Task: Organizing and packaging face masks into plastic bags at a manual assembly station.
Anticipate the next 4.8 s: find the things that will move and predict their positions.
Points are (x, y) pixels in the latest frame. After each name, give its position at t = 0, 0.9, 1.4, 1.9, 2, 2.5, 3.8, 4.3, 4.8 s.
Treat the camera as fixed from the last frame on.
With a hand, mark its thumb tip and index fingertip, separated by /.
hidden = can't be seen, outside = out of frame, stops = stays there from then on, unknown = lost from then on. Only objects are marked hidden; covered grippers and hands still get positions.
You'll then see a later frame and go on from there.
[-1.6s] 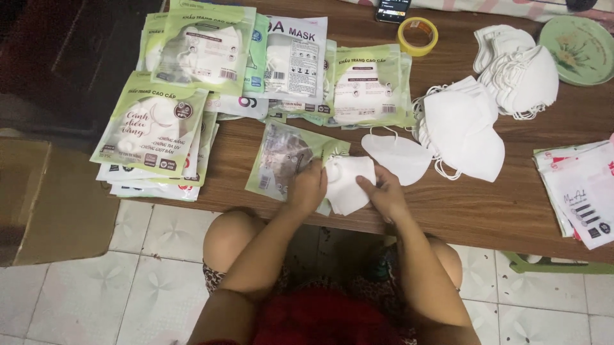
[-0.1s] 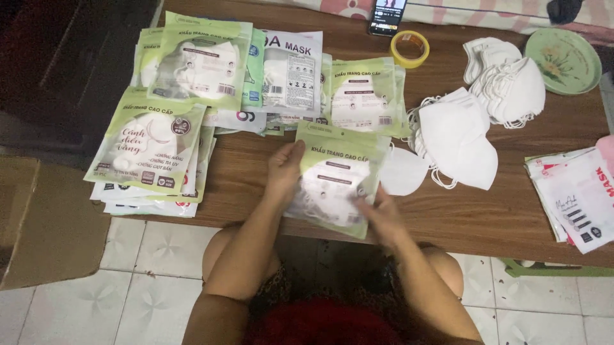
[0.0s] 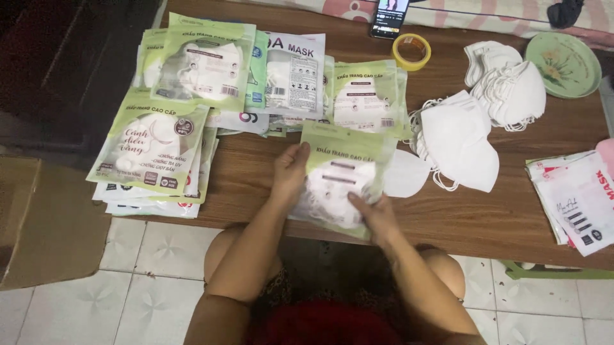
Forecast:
green plastic mask bag: (341, 180) (360, 95) (368, 92) stops
bundle of white masks: (339, 191) (358, 103) (364, 98) stops
white folded mask: (407, 173) (407, 173) (407, 173) (407, 173) (403, 156) (364, 193) (353, 171) (338, 151) (336, 151)
white folded mask: hidden hidden hidden hidden hidden (468, 120) (454, 123) (385, 165) (347, 188)
left hand: (307, 144)/(315, 146) (301, 146)/(295, 136) (327, 137)/(329, 129) (337, 152)/(341, 147) (335, 152)/(339, 147) (334, 149)/(338, 144) (334, 157)/(338, 156) (315, 144)/(321, 142) (314, 140)/(317, 141)
right hand: (350, 199)/(361, 185) (398, 107)/(413, 99) (458, 144)/(463, 139) (397, 167)/(398, 157) (393, 180)/(393, 166) (363, 241)/(349, 215) (438, 121)/(442, 105) (438, 167)/(427, 172) (354, 186)/(367, 169)

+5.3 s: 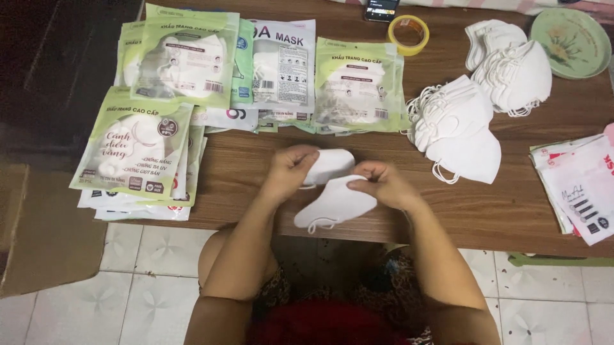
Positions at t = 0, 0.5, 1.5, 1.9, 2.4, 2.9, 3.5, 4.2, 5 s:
white folded mask: (329, 164) (331, 184) (353, 181) (343, 186) (345, 187) (346, 182) (337, 170) (338, 172) (334, 168)
white folded mask: (338, 202) (340, 189) (362, 182) (351, 187) (353, 187) (353, 182) (343, 170) (345, 172) (340, 168)
white folded mask: (470, 155) (470, 155) (470, 155) (470, 155) (470, 155) (470, 155) (464, 153) (457, 157) (468, 153)
left hand: (313, 153)/(319, 150) (329, 167)/(336, 164) (336, 161)/(329, 145) (335, 163)/(342, 169) (338, 167)/(342, 153) (329, 165)/(341, 157) (320, 156)/(334, 151) stops
right hand: (349, 187)/(347, 178) (349, 175)/(350, 168) (366, 168)/(362, 158) (358, 171)/(351, 158) (355, 167)/(350, 158) (433, 140)/(435, 134) (467, 159)/(504, 152) (464, 160)/(490, 154) (490, 152)/(509, 143)

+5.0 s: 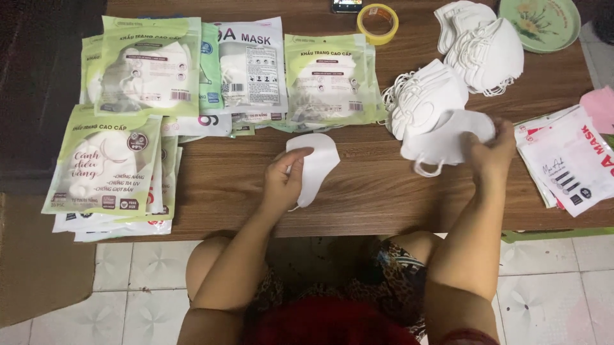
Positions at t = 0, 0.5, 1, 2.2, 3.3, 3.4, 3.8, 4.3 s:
white folded mask: (313, 166) (330, 175) (317, 198) (319, 191) (320, 189) (321, 181) (317, 182) (309, 175)
white folded mask: (448, 137) (350, 168) (338, 175) (331, 190) (327, 187) (321, 182) (318, 183) (310, 176)
white folded mask: hidden hidden hidden (377, 185) (377, 185) (377, 185) (376, 179) (361, 187)
left hand: (300, 158)/(311, 150) (342, 199)/(334, 165) (318, 166)/(327, 167) (306, 157)/(324, 170) (320, 170)/(328, 162) (310, 164)/(319, 157) (307, 163)/(316, 159) (310, 158)/(313, 158)
right hand: (470, 134)/(488, 123) (362, 151)/(356, 147) (345, 166)/(355, 137) (343, 169)/(346, 164) (342, 164)/(342, 146) (377, 151)/(377, 142) (376, 164)/(381, 145) (360, 180)/(362, 161)

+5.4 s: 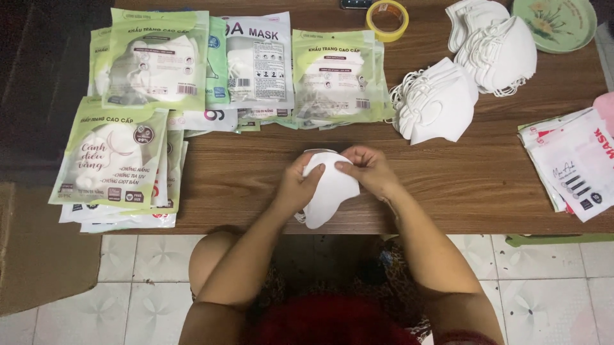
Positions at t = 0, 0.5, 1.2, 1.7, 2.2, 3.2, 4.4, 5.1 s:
white folded mask with valve: (437, 105) (442, 103) (403, 158) (403, 158) (403, 159) (405, 170) (341, 195) (331, 185)
left hand: (322, 164)/(327, 154) (317, 163)/(326, 155) (315, 162)/(326, 152) (316, 164)/(308, 137) (319, 164)/(329, 158) (318, 163)/(329, 157) (326, 164)/(334, 165) (319, 161)/(324, 160)
right hand: (337, 164)/(340, 157) (407, 132)/(418, 104) (423, 143)/(433, 130) (420, 151)/(437, 137) (430, 148)/(434, 139) (417, 147)/(420, 135) (342, 178)/(346, 168) (399, 151)/(409, 137)

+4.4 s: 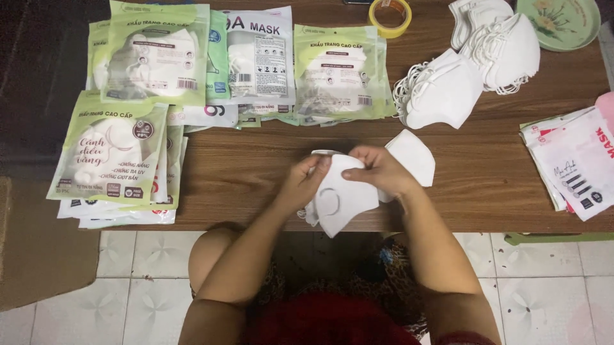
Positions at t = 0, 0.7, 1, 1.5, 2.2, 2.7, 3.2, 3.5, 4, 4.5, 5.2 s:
white folded mask with valve: (342, 195) (332, 185) (333, 185) (333, 185) (319, 189) hidden hidden hidden hidden hidden hidden
white folded mask: (411, 160) (411, 160) (399, 167) (397, 169) (357, 188) (341, 192) (338, 196) (329, 184) (330, 184) (320, 177) hidden
white folded mask: hidden hidden hidden hidden (403, 158) (403, 158) (403, 158) (403, 158) (395, 167) (377, 166) (338, 187)
left hand: (328, 163)/(336, 163) (321, 159)/(326, 158) (322, 161)/(328, 159) (323, 160)/(328, 160) (322, 160)/(329, 159) (325, 161)/(334, 163) (327, 163)/(335, 163) (318, 157)/(325, 155) (320, 160)/(327, 157) (313, 155)/(319, 152) (322, 160)/(331, 160)
right hand: (343, 177)/(347, 167) (400, 151)/(411, 136) (405, 159)/(422, 140) (413, 157)/(418, 140) (360, 160)/(363, 154) (342, 169)/(345, 164) (339, 167)/(341, 163) (398, 145)/(407, 138) (406, 158)/(423, 142) (393, 146)/(397, 141) (343, 168)/(346, 165)

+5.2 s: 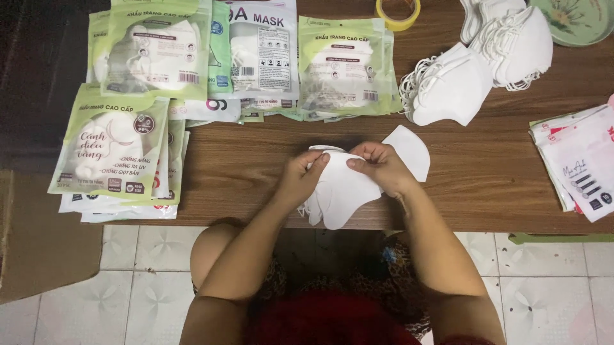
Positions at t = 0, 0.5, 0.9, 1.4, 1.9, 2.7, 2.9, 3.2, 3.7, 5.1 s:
white folded mask: (320, 184) (328, 184) (330, 184) (327, 175) (327, 177) (318, 184) (321, 186) (329, 185) (329, 171) (330, 176)
white folded mask: (344, 189) (341, 190) (333, 188) (326, 179) (324, 181) hidden hidden hidden hidden hidden
white folded mask: (408, 153) (408, 153) (408, 153) (396, 160) (395, 158) (346, 187) (344, 188) (340, 190) (332, 173) (332, 178)
left hand: (326, 155)/(335, 156) (329, 158)/(334, 155) (323, 154)/(329, 153) (311, 149)/(317, 148) (314, 152)/(321, 153) (320, 150)/(327, 150) (323, 152)/(330, 152) (330, 156)/(334, 155) (314, 150)/(319, 147) (315, 152)/(318, 149)
right hand: (347, 164)/(350, 161) (342, 162)/(344, 159) (339, 159)/(341, 157) (412, 147)/(425, 135) (416, 144)/(421, 136) (353, 158)/(356, 154) (349, 160)/(351, 157) (345, 161)/(347, 158) (411, 129)/(427, 115) (424, 120)/(427, 117)

